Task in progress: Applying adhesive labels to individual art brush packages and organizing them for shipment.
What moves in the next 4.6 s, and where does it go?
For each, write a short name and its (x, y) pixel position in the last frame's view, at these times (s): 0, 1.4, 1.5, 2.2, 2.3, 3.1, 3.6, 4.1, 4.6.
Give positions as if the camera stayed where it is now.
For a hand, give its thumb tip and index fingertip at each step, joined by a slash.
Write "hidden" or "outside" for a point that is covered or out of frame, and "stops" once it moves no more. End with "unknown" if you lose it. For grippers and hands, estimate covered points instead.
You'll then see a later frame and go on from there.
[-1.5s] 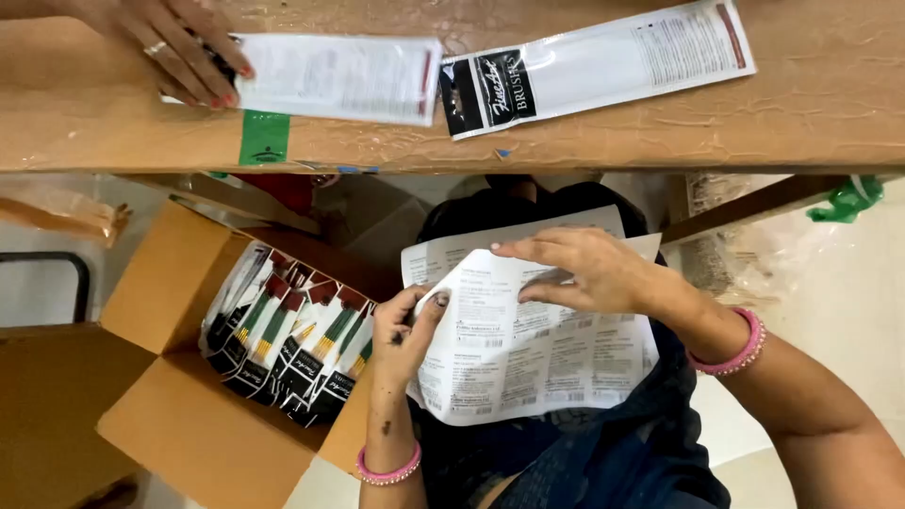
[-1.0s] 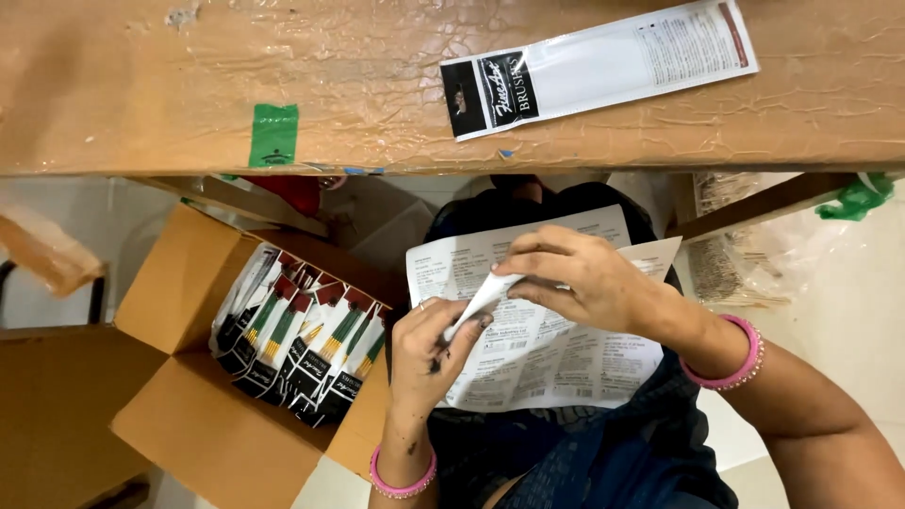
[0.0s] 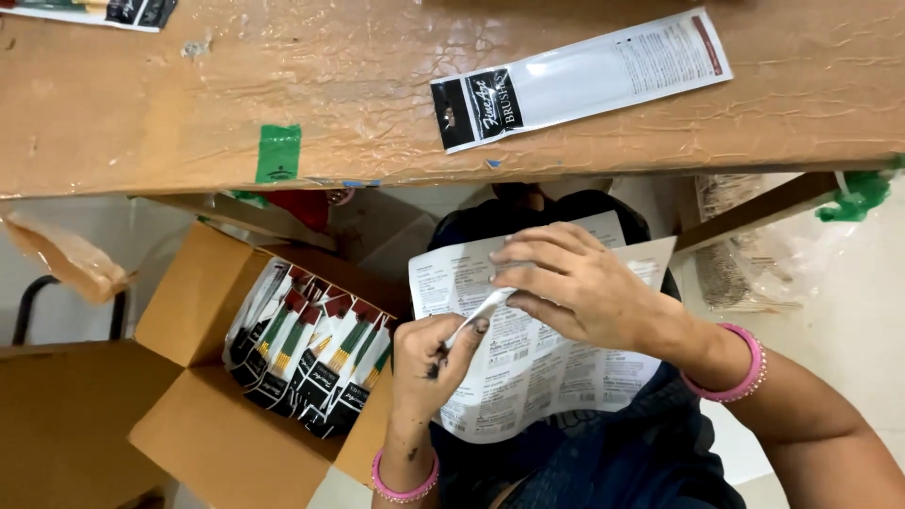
sheet of printed labels: (544, 351) (525, 334) stops
black and white brush package: (581, 81) (581, 81) (581, 81) (581, 81) (549, 107) (536, 127) stops
white printed adhesive label: (484, 308) (501, 334) (483, 317) (479, 226) (436, 217) (499, 211) (523, 139) (514, 125) (516, 127)
left hand: (480, 320)/(472, 339) (521, 357)/(522, 314) (481, 307)/(481, 286) (451, 268)/(434, 229) (404, 295)/(383, 236) (474, 279)/(450, 223) (465, 156)/(458, 134) (464, 131)/(459, 130) (468, 136)/(464, 133)
right hand: (516, 306)/(497, 279) (550, 320)/(507, 296) (568, 231)/(559, 175) (567, 251)/(559, 152) (558, 149)/(574, 80) (573, 201)/(574, 189) (595, 142)/(595, 139) (566, 115)/(567, 108) (573, 119)/(600, 84)

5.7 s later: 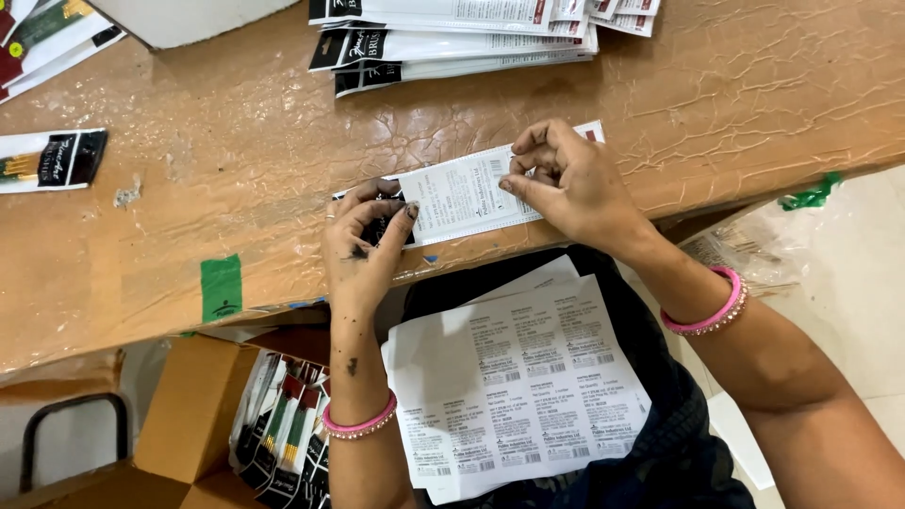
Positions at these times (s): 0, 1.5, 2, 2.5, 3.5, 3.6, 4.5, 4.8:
black and white brush package: (471, 191) (471, 191) (471, 191) (439, 205) (438, 183) (408, 174) (294, 182) (294, 182)
black and white brush package: (445, 7) (445, 7) (445, 7) (445, 7) (445, 7) (445, 7) (456, 210) (451, 225)
black and white brush package: hidden hidden hidden hidden hidden hidden (439, 183) (436, 204)
black and white brush package: hidden hidden hidden hidden hidden hidden (448, 119) (440, 137)
white printed adhesive label: (458, 197) (464, 199) (476, 200) (437, 202) (425, 181) (392, 173) (285, 179) (285, 179)
left hand: (411, 213)/(403, 208) (424, 202)/(396, 211) (434, 232)/(424, 200) (449, 358)/(403, 329) (500, 366)/(457, 324) (502, 367)/(460, 325) (482, 364)/(443, 325) (483, 362)/(446, 321)
right hand: (505, 183)/(521, 151) (492, 178)/(516, 156) (500, 233)/(504, 164) (534, 208)/(538, 161) (470, 214)/(422, 166) (430, 195)/(395, 167) (502, 222)/(476, 136) (502, 215)/(468, 147)

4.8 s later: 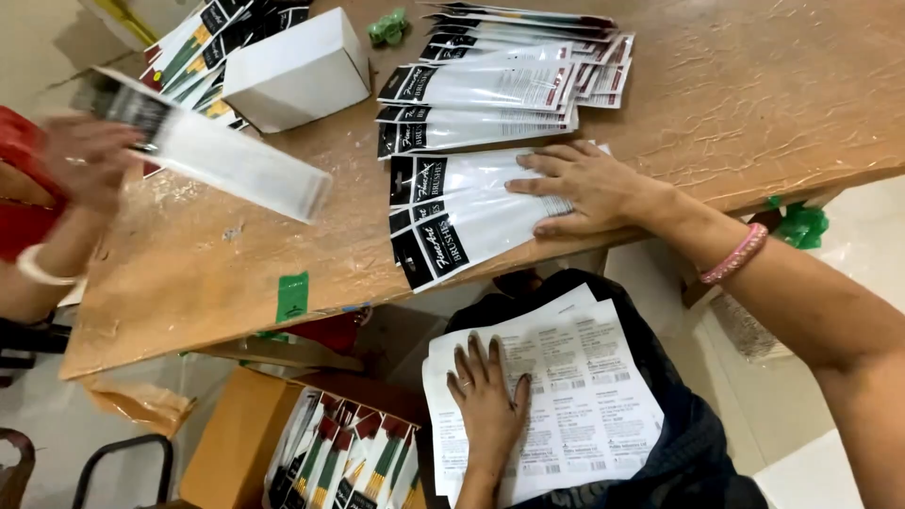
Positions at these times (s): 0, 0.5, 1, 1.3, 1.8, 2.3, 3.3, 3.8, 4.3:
sheet of printed labels: (544, 403) (543, 385) (568, 385) (547, 394) (539, 415) (540, 417) (529, 408) (540, 402) (544, 420)
black and white brush package: (498, 223) (514, 205) (514, 205) (514, 205) (514, 205) (514, 205) (514, 205) (514, 205) (507, 214)
black and white brush package: (488, 171) (476, 174) (463, 178) stops
white printed adhesive label: hidden hidden (565, 352) (542, 346) (535, 365) (571, 348) (573, 366) (625, 365) (535, 337)
left hand: (526, 380)/(491, 340) (510, 374)/(487, 339) (518, 418)/(474, 373) (486, 381)/(452, 346) (546, 342)/(533, 312) (565, 330)/(562, 308) (552, 307)/(550, 286) (577, 335)/(572, 299) (500, 351)/(494, 343)
right hand: (536, 231)/(509, 184) (577, 337)/(576, 282) (645, 305)/(647, 283) (621, 320)/(622, 301) (597, 341)/(590, 306) (588, 346)/(588, 325) (600, 389)/(592, 383) (641, 367)/(646, 344) (562, 229)/(546, 183)

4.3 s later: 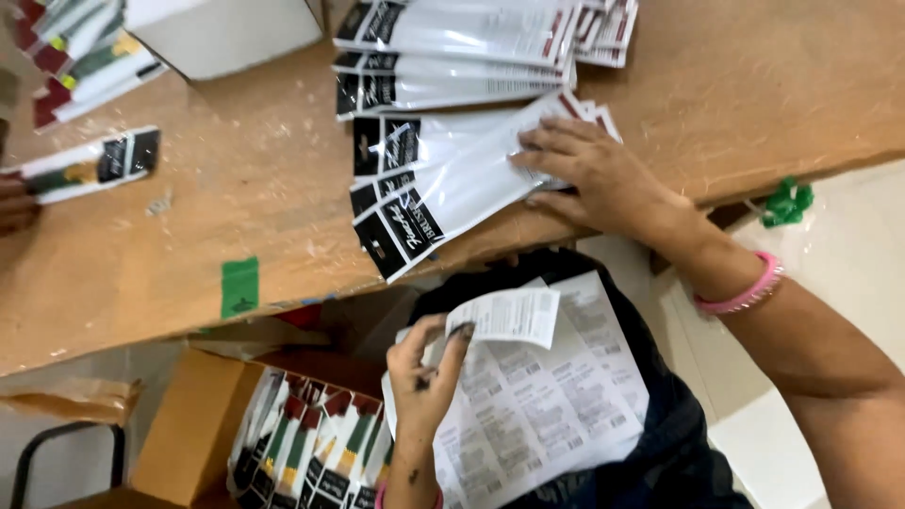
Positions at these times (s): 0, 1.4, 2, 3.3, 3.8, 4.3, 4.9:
black and white brush package: (474, 184) (485, 213) stops
white printed adhesive label: (503, 317) (462, 199) (469, 171) (483, 214) stops
left hand: (466, 334)/(459, 326) (430, 240)/(401, 209) (434, 260)/(393, 203) (435, 236)/(385, 200) (436, 237)/(394, 204) stops
right hand: (535, 199)/(519, 145) (513, 194)/(512, 186) (513, 163)/(514, 160) (532, 208)/(542, 141) (531, 208)/(543, 151) (532, 205)/(548, 153) (529, 207)/(544, 159)

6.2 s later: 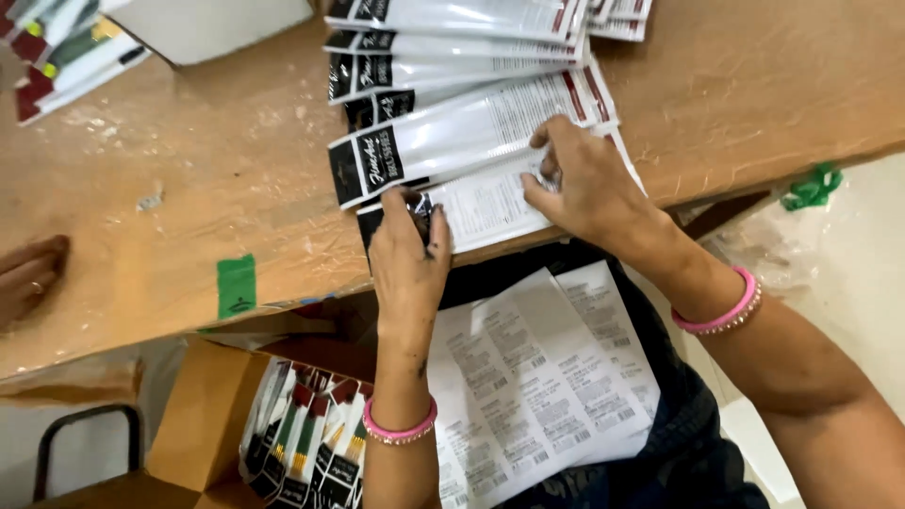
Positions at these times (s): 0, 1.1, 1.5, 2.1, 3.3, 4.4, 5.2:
sheet of printed labels: (516, 389) (516, 389) (516, 389) (527, 394) (530, 382) (514, 402) (497, 420)
black and white brush package: (498, 201) (271, 194) (56, 206) stops
black and white brush package: (470, 130) (470, 130) (472, 174) (502, 201) stops
white printed adhesive label: (488, 205) (233, 220) (226, 202) hidden hidden hidden hidden
white printed adhesive label: hidden hidden hidden hidden hidden (500, 343) (502, 391)
left hand: (438, 211)/(409, 192) (477, 341)/(430, 315) (478, 337)/(434, 310) (487, 346)/(456, 323) (454, 370)/(408, 347) (467, 359)/(459, 346) (451, 356)/(448, 344)
right hand: (523, 180)/(542, 145) (346, 205)/(331, 120) (489, 207)/(471, 167) (537, 343)/(519, 328) (543, 302)/(543, 283) (547, 295)/(545, 279) (541, 434)/(530, 429)

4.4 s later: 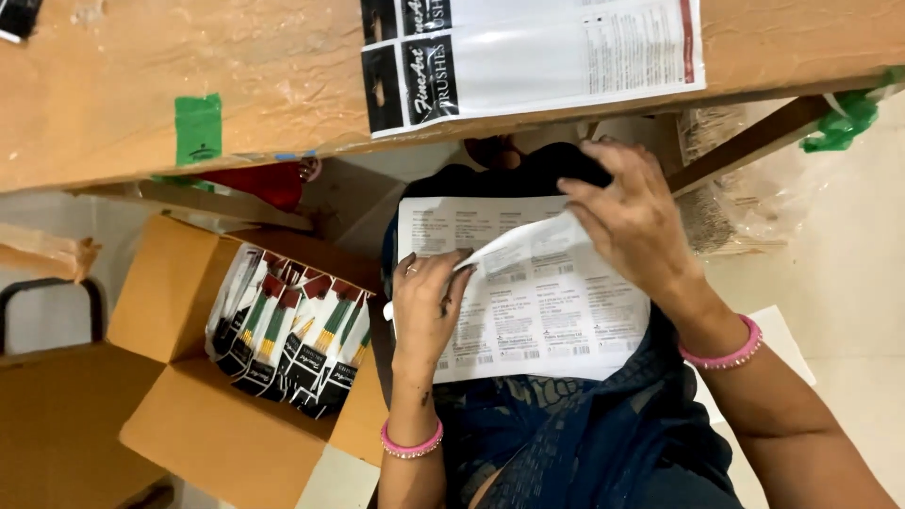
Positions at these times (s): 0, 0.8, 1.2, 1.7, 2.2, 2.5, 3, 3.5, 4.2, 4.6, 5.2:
sheet of printed labels: (520, 300) (497, 320) (457, 282) (553, 315) stops
white printed adhesive label: (506, 254) (499, 308) (557, 263) (489, 272) (469, 217) (510, 259) (526, 193) (498, 91) (511, 111) stops
left hand: (467, 270)/(461, 255) (449, 268)/(448, 255) (445, 262)/(434, 234) (479, 260)/(461, 242) (464, 256)/(459, 227) (495, 317)/(472, 262) (452, 226)/(433, 188) (439, 113)/(435, 102) (453, 127)/(415, 75) (457, 125)/(418, 77) (459, 128)/(427, 87)
right hand: (566, 207)/(567, 188) (535, 354)/(524, 347) (581, 283)/(588, 274) (521, 280)/(521, 190) (517, 254)/(511, 241) (531, 260)/(531, 192) (582, 193)/(577, 172) (567, 82)/(560, 65) (571, 112)/(598, 59) (576, 112)/(602, 61) (578, 117)/(602, 68)

